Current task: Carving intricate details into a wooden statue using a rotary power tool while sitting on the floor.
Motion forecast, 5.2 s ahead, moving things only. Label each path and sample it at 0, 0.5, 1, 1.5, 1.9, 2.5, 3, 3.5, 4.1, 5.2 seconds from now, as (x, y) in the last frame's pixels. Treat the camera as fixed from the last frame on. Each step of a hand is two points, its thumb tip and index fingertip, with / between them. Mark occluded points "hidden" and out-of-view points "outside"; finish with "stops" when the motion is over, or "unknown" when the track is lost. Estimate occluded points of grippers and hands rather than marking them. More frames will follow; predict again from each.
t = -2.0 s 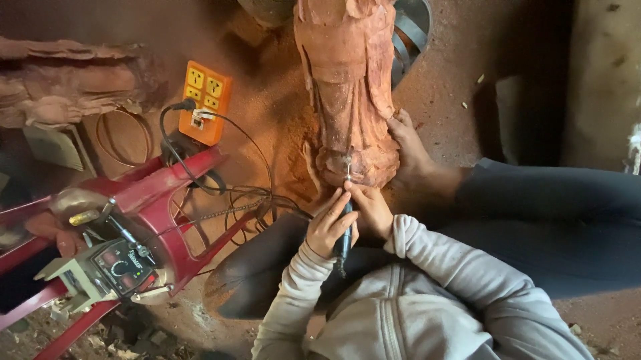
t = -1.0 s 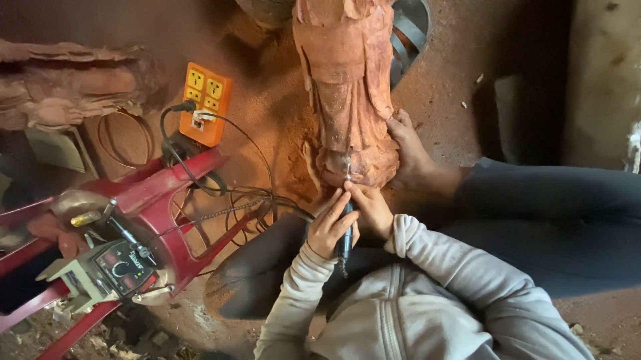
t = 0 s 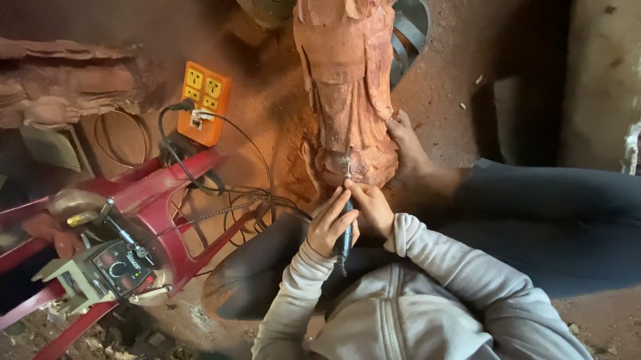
black rotary carving handpiece: (347, 227) (347, 226) (346, 228) (347, 233) (348, 233) (348, 234) (327, 236) (326, 228) (330, 152) (323, 144)
left hand: (356, 215)/(359, 208) (357, 215)/(360, 208) (356, 218)/(358, 210) (355, 223)/(358, 215) (354, 224)/(357, 216) (350, 226)/(352, 220) (335, 233)/(330, 223) (326, 230)/(313, 206) (323, 165)/(326, 141) (318, 153)/(320, 128)
right hand: (346, 181)/(344, 199) (347, 180)/(344, 197) (347, 183)/(345, 201) (346, 191)/(345, 208) (352, 191)/(350, 206) (351, 192)/(351, 207) (331, 193)/(332, 205) (323, 186)/(329, 191) (335, 128)/(338, 135) (327, 116)/(334, 141)

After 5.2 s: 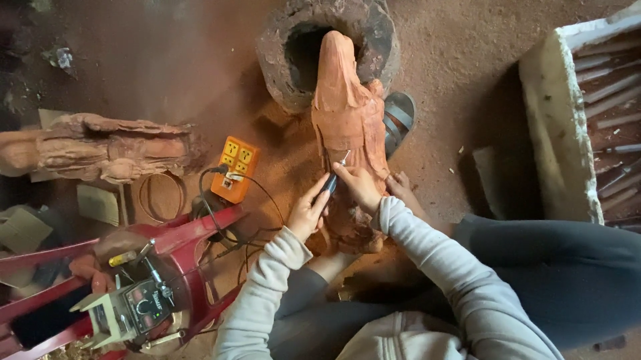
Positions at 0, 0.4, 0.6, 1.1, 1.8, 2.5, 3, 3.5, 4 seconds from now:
black rotary carving handpiece: (330, 187) (332, 186) (340, 201) (373, 202) stops
left hand: (325, 193)/(327, 175) (329, 194)/(329, 176) (338, 209)/(334, 189) (374, 213)/(369, 192) (376, 206)/(365, 192) stops
right hand: (333, 166)/(337, 185) (338, 165)/(342, 185) (338, 178)/(340, 191) (364, 179)/(375, 186) stops

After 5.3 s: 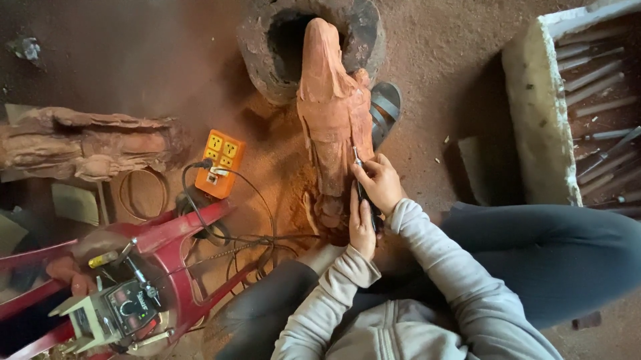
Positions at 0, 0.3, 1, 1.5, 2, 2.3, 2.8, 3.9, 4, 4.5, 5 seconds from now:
black rotary carving handpiece: (365, 194) (366, 194) (366, 194) (370, 199) (372, 203) (370, 204) (370, 204) (364, 241) (360, 243) (366, 232) (365, 230)
left hand: (361, 197)/(350, 183) (367, 196)/(356, 183) (368, 196)/(354, 182) (367, 206)/(356, 190) (371, 206)/(360, 189) (368, 208)/(358, 190) (371, 208)/(357, 189) (362, 247)/(355, 223) (360, 249)/(351, 225) (366, 240)/(354, 217) (366, 239)/(353, 218)
right hand: (353, 168)/(362, 178) (358, 166)/(366, 177) (354, 168)/(364, 177) (361, 173)/(369, 182) (365, 173)/(368, 181) (362, 174)/(368, 183) (362, 174)/(366, 185) (355, 207)/(362, 218) (350, 210)/(361, 219) (353, 202)/(366, 211) (351, 200)/(363, 209)

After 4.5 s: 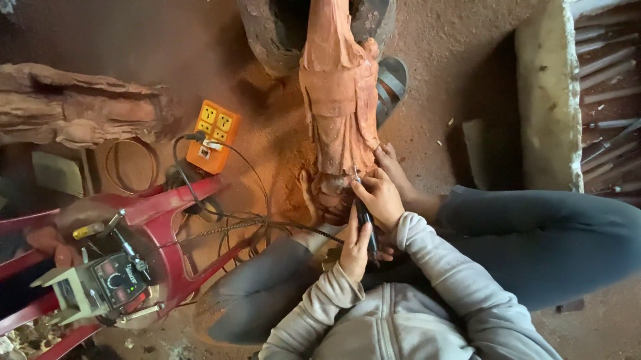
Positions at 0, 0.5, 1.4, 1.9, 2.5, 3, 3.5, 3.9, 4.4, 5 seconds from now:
black rotary carving handpiece: (365, 216) (363, 214) (372, 212) (335, 259) (342, 260) (362, 248) (356, 247) stops
left hand: (364, 224)/(352, 201) (364, 223)/(351, 201) (378, 216)/(362, 199) (329, 254)/(343, 237) (358, 256)/(360, 247) (378, 234)/(379, 229) (374, 234)/(377, 229) stops
right hand: (352, 185)/(365, 194) (350, 183)/(362, 192) (361, 182)/(369, 189) (350, 224)/(347, 234) (347, 222)/(344, 233) (351, 205)/(344, 222) (351, 206)/(344, 222) (353, 206)/(344, 219) (353, 207)/(345, 217) (354, 202)/(343, 213)

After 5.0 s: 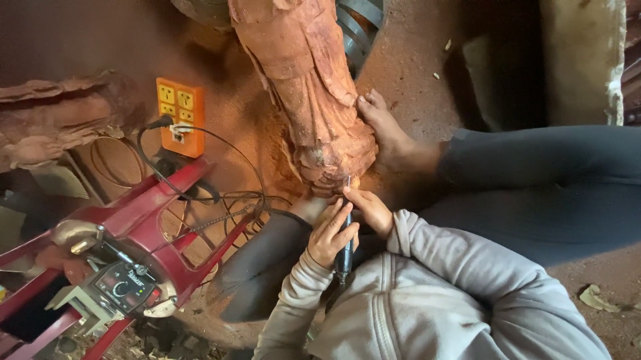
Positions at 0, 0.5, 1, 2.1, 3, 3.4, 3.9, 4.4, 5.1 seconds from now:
black rotary carving handpiece: (346, 237) (346, 238) (350, 238) (348, 241) (372, 218) stops
left hand: (356, 226)/(359, 222) (358, 227)/(360, 224) (361, 229)/(364, 225) (356, 232)/(358, 228) (382, 207)/(382, 200) stops
right hand: (341, 188)/(335, 198) (340, 188)/(337, 199) (341, 188)/(336, 198) (343, 194)/(339, 207) (363, 169)/(360, 186) (359, 173)/(356, 191) (355, 174)/(352, 194) stops

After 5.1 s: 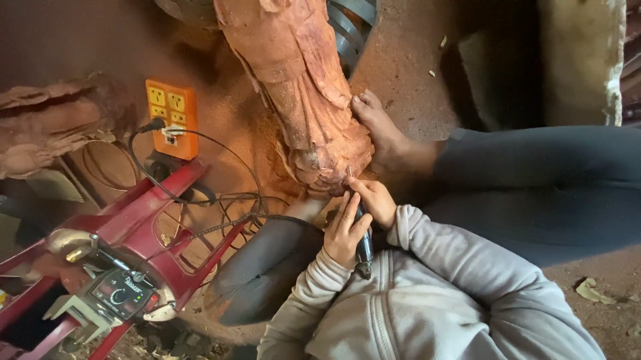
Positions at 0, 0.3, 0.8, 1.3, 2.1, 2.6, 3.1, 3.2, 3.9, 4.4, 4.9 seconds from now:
black rotary carving handpiece: (362, 228) (363, 231) (364, 228) (364, 229) (359, 240) (337, 258) (342, 263) (344, 261) (320, 231) (300, 238) hidden
left hand: (371, 220)/(371, 213) (371, 222)/(371, 216) (374, 216)/(373, 210) (373, 218)/(373, 213) (373, 230)/(376, 226) (351, 246)/(353, 245) (337, 253)/(354, 252) (335, 253)/(342, 244) (322, 243)/(323, 218) (300, 257)/(278, 232) (131, 271)/(111, 270)
right hand: (347, 179)/(348, 200) (348, 182)/(350, 203) (349, 180)/(350, 200) (350, 181)/(350, 202) (358, 191)/(355, 208) (337, 210)/(339, 225) (346, 228)/(354, 240) (352, 229)/(357, 240) (316, 212)/(328, 221) (310, 222)/(320, 226) (311, 224)/(308, 229)

